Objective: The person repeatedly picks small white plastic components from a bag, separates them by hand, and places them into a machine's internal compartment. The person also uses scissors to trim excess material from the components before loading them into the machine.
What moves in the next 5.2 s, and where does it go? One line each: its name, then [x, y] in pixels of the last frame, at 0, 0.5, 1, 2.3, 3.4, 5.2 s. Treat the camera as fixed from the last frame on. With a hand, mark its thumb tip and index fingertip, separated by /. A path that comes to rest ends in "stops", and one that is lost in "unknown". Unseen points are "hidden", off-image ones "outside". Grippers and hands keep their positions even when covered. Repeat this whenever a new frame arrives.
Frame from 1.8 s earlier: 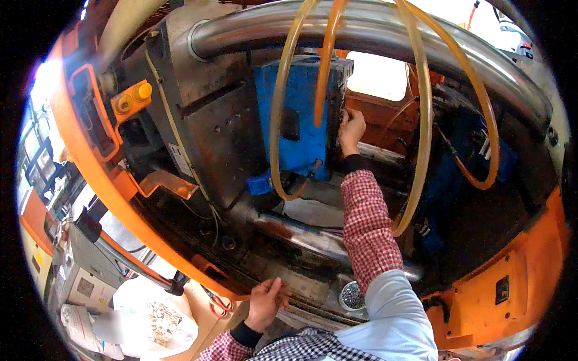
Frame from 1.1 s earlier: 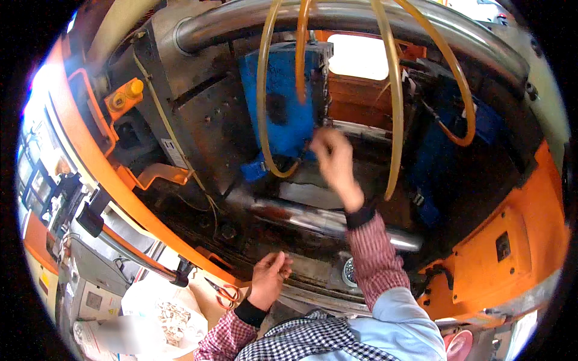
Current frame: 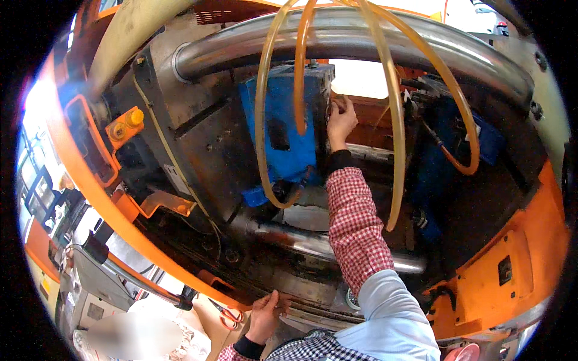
orange sliding machine door: [86, 190] [86, 190] [90, 183] [274, 272] [169, 260] [169, 260]
white plastic sprue with discs: hidden hidden hidden hidden [178, 334] outside
left hand: [275, 291]/[289, 297] [273, 291]/[287, 297] [175, 293]/[161, 284] outside/[446, 353] outside outside/[167, 360]
right hand: [337, 105]/[343, 101] [334, 100]/[346, 90] [332, 117]/[349, 96] [324, 351]/[325, 347] [190, 341]/[187, 334] [170, 341]/[174, 343]

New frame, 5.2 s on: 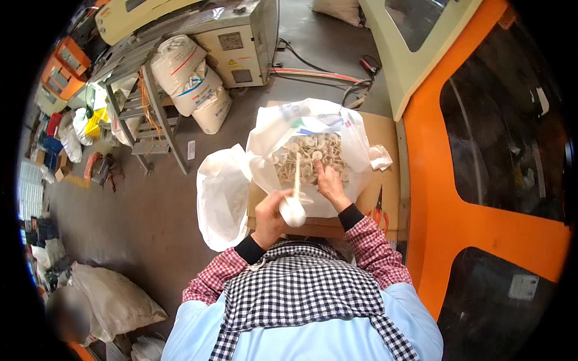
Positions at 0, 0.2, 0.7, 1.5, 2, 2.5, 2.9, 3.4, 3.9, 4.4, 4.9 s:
white plastic sprue with discs: [294, 194] [286, 181] [284, 186] [291, 187] [278, 202] [269, 194] [276, 192] [268, 187] [265, 173] [273, 182] [278, 188]
small white plastic disc: hidden hidden hidden hidden hidden [291, 207] [297, 198] [289, 198] [314, 157] hidden hidden
left hand: [289, 197]/[293, 191] [288, 193]/[293, 193] [288, 199]/[291, 198] [282, 194]/[282, 185] [260, 191]/[275, 201] [274, 201]/[283, 203] [278, 193]/[290, 198] [270, 198]/[270, 192] [269, 180]/[275, 180] [274, 186]/[284, 197] [276, 192]/[283, 195]
right hand: [313, 172]/[312, 174] [305, 198]/[299, 191] [304, 203]/[299, 207] [307, 178]/[290, 166] [295, 207]/[283, 195] [297, 203]/[292, 194] [306, 199]/[295, 191] [294, 195]/[291, 202] [316, 155]/[315, 161] [297, 197]/[283, 187] [284, 205]/[287, 199]

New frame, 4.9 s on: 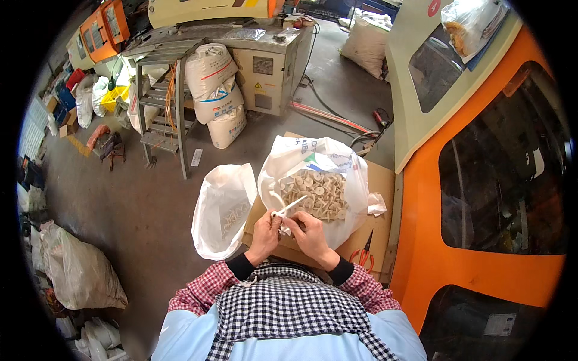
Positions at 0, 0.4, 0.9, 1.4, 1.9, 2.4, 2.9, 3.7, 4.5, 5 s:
orange sliding machine door: [488, 257] [488, 257] [488, 257] [488, 257] [488, 257] [488, 257] outside [519, 253] [502, 249] [504, 286]
white plastic sprue with discs: [283, 209] [291, 232] [227, 208] hidden hidden hidden hidden hidden hidden hidden
small white plastic disc: hidden [287, 238] [307, 218] [315, 193] hidden hidden hidden hidden hidden hidden
left hand: [280, 213]/[285, 217] [281, 231]/[282, 228] [222, 218]/[216, 212] [238, 237]/[234, 226] [293, 266]/[298, 259] outside outside [410, 347]/[416, 343] [433, 298]/[452, 281] [409, 358]/outside
right hand: [286, 225]/[289, 221] [290, 233]/[289, 234] [311, 211]/[302, 216] [323, 183]/[316, 184] [327, 254]/[322, 257] [329, 319]/[323, 318] [329, 350]/[324, 347] [356, 351]/[355, 349] outside outside

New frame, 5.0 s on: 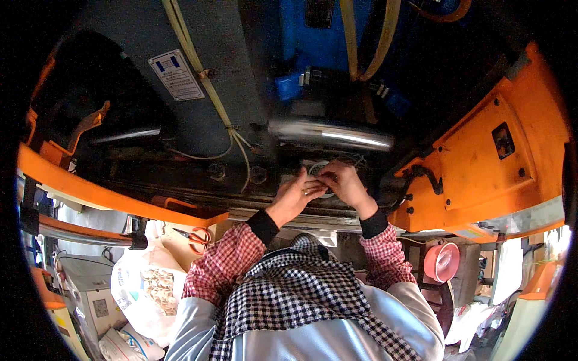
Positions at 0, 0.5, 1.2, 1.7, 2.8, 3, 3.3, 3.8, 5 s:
white plastic sprue with discs: hidden hidden [311, 1] [311, 1] [260, 28] [193, 251] [168, 276] hidden hidden
left hand: [305, 168]/[319, 175] [290, 169]/[309, 176] [306, 183]/[313, 186] [282, 194]/[287, 194] [238, 246]/[242, 248] [243, 248]/[249, 248] [232, 259]/[232, 253] [237, 211]/[248, 217] [244, 190]/[251, 185]
right hand: [323, 179]/[321, 172] [332, 181]/[329, 178] [319, 190]/[318, 174] [301, 153]/[304, 145] [303, 36]/[301, 33] [235, 217]/[233, 213] [177, 282]/[170, 272] [252, 216]/[249, 209] [267, 33]/[269, 28]

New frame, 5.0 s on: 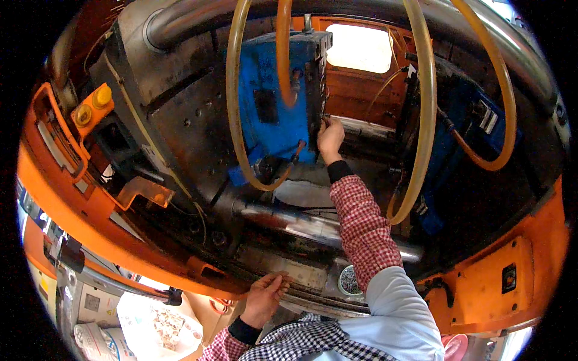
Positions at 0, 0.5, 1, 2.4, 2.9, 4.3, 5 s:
left hand: [279, 278]/[285, 274] [274, 261]/[279, 265] [277, 243]/[287, 243] [280, 266]/[288, 269] [274, 251]/[294, 258] [275, 292]/[283, 297] [289, 309]/[296, 315]
right hand: [325, 124]/[328, 118] [301, 184]/[302, 181] [291, 235]/[293, 231] [324, 124]/[329, 114] [292, 264]/[291, 258] [314, 141]/[317, 127] [352, 280]/[353, 276]

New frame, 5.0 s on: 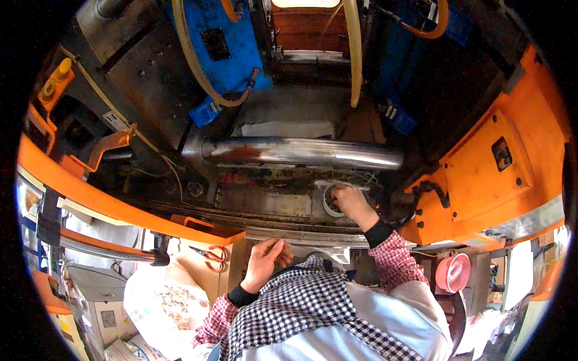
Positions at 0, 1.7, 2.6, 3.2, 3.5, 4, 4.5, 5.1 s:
orange sliding machine door: [81, 203] [81, 203] [95, 233] [109, 152] [179, 142] [264, 161] [297, 192] [229, 139]
white plastic sprue with discs: hidden hidden hidden hidden hidden hidden [222, 314] [208, 305]
left hand: [280, 242]/[289, 248] [253, 249]/[254, 245] [153, 255]/[147, 251] [190, 250]/[186, 243] [279, 275]/[276, 263] [427, 283]/[427, 266] [458, 280]/[461, 255] [224, 305]/[215, 309]
right hand: [337, 203]/[337, 198] [267, 4]/[272, 6] [271, 7]/[266, 1] [312, 277]/[310, 272] [314, 292]/[317, 290] [327, 284]/[324, 279] [319, 277]/[319, 274] [291, 294]/[289, 290]

